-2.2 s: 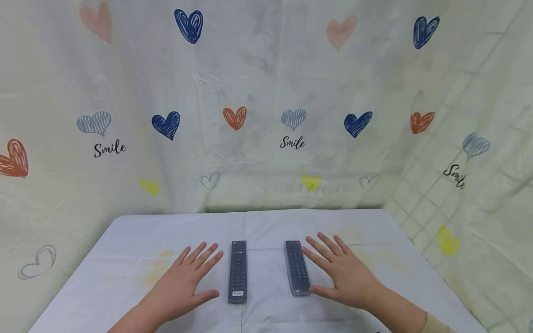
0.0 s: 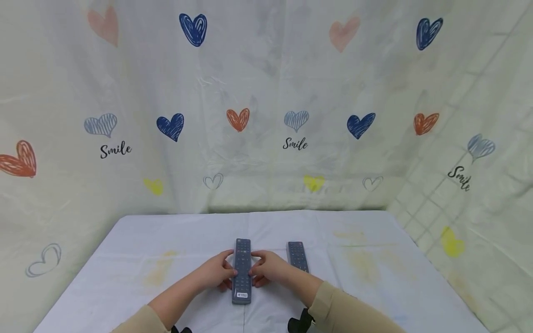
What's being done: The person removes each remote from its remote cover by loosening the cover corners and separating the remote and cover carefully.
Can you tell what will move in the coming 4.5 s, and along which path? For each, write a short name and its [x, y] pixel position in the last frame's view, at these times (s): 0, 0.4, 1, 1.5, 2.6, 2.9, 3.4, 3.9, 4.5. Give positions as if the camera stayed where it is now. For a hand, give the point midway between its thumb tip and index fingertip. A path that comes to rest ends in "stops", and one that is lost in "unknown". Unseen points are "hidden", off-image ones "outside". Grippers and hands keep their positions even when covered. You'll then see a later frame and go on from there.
black remote control: [242, 270] [244, 260] [249, 246] [250, 245] [250, 253] stops
translucent silicone remote cover: [242, 270] [244, 260] [249, 246] [250, 245] [250, 253] stops
left hand: [241, 263] [244, 252] [248, 241] [252, 241] [254, 244] [253, 245] stops
right hand: [257, 264] [259, 251] [265, 239] [263, 239] [262, 236] [263, 236] [267, 236] stops

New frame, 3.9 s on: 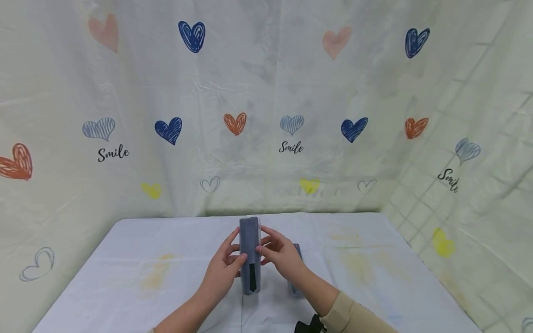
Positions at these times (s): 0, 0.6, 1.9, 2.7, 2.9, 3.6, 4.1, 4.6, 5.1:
black remote control: [250, 256] [249, 258] [258, 251] [257, 246] [255, 251] [251, 260] [250, 269] stops
translucent silicone remote cover: [250, 256] [249, 258] [258, 251] [257, 246] [255, 251] [251, 260] [250, 271] stops
left hand: [250, 241] [248, 242] [239, 259] [231, 248] [229, 240] [239, 234] [253, 240] stops
right hand: [265, 238] [264, 236] [282, 231] [285, 237] [279, 249] [268, 266] [266, 242] [261, 242] [258, 244]

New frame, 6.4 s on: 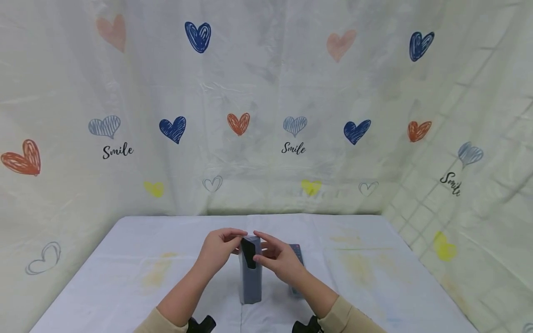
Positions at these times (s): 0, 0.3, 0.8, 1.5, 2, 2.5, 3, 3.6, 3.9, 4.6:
translucent silicone remote cover: [251, 273] [250, 273] [250, 273] [251, 274] [251, 274] [253, 275] [253, 277] [253, 278] [253, 280] [254, 284]
left hand: [250, 237] [248, 239] [248, 241] [256, 243] [257, 244] [260, 245] [257, 246] [254, 255] [252, 260] [252, 269]
right hand: [260, 246] [258, 246] [258, 245] [261, 241] [264, 241] [268, 239] [266, 244] [270, 251] [271, 262] [271, 269]

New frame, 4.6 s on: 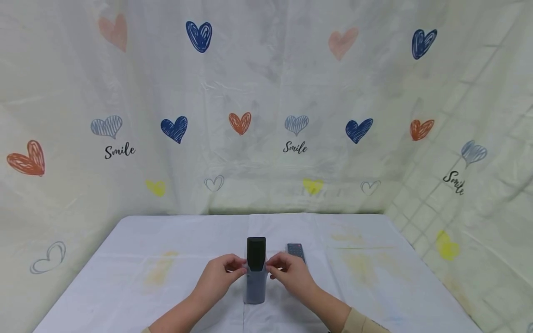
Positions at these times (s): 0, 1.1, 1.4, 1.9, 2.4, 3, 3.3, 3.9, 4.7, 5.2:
left hand: [254, 268] [254, 286] [255, 275] [261, 248] [262, 248] [261, 248] [261, 248] [265, 250] [257, 248] [248, 246]
right hand: [273, 268] [273, 283] [273, 282] [273, 280] [276, 257] [269, 244] [269, 245] [267, 250] [262, 244] [259, 244]

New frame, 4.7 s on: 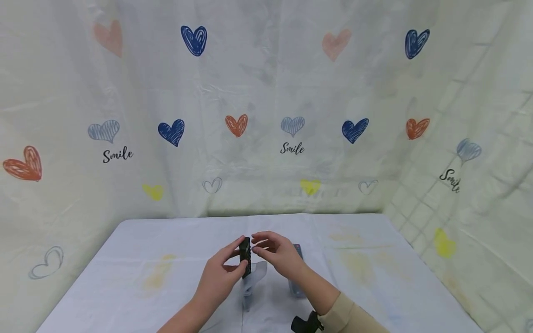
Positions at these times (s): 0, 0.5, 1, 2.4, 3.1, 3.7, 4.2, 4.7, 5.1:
black remote control: [246, 273] [244, 270] [245, 268] [264, 237] [267, 231] [269, 226] [271, 228] [265, 237] [269, 231]
translucent silicone remote cover: [250, 287] [245, 283] [246, 282] [260, 252] [260, 246] [256, 243] [255, 253] [258, 256] [255, 262]
left hand: [254, 250] [245, 247] [247, 243] [254, 264] [250, 262] [243, 256] [241, 264] [252, 265] [250, 266]
right hand: [259, 245] [256, 245] [253, 244] [279, 213] [289, 207] [296, 202] [296, 202] [282, 207] [288, 203]

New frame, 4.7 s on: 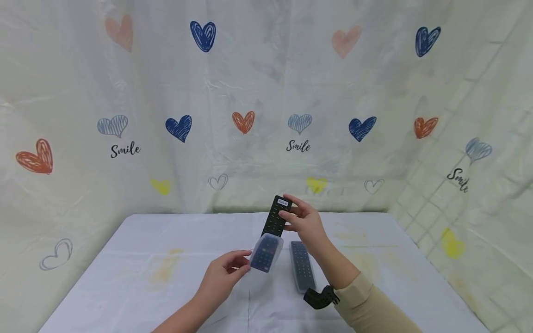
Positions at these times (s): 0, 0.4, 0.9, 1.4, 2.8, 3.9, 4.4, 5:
black remote control: [272, 233] [276, 228] [277, 233] [278, 229] [280, 248] [274, 260] [277, 250] [274, 253]
translucent silicone remote cover: [266, 253] [263, 258] [264, 260] [257, 265] [200, 273] [189, 280] stops
left hand: [259, 261] [257, 262] [259, 262] [253, 265] [198, 263] [199, 257] [264, 273] [267, 274]
right hand: [289, 204] [295, 200] [297, 205] [301, 203] [298, 218] [285, 229] [293, 220] [292, 224]

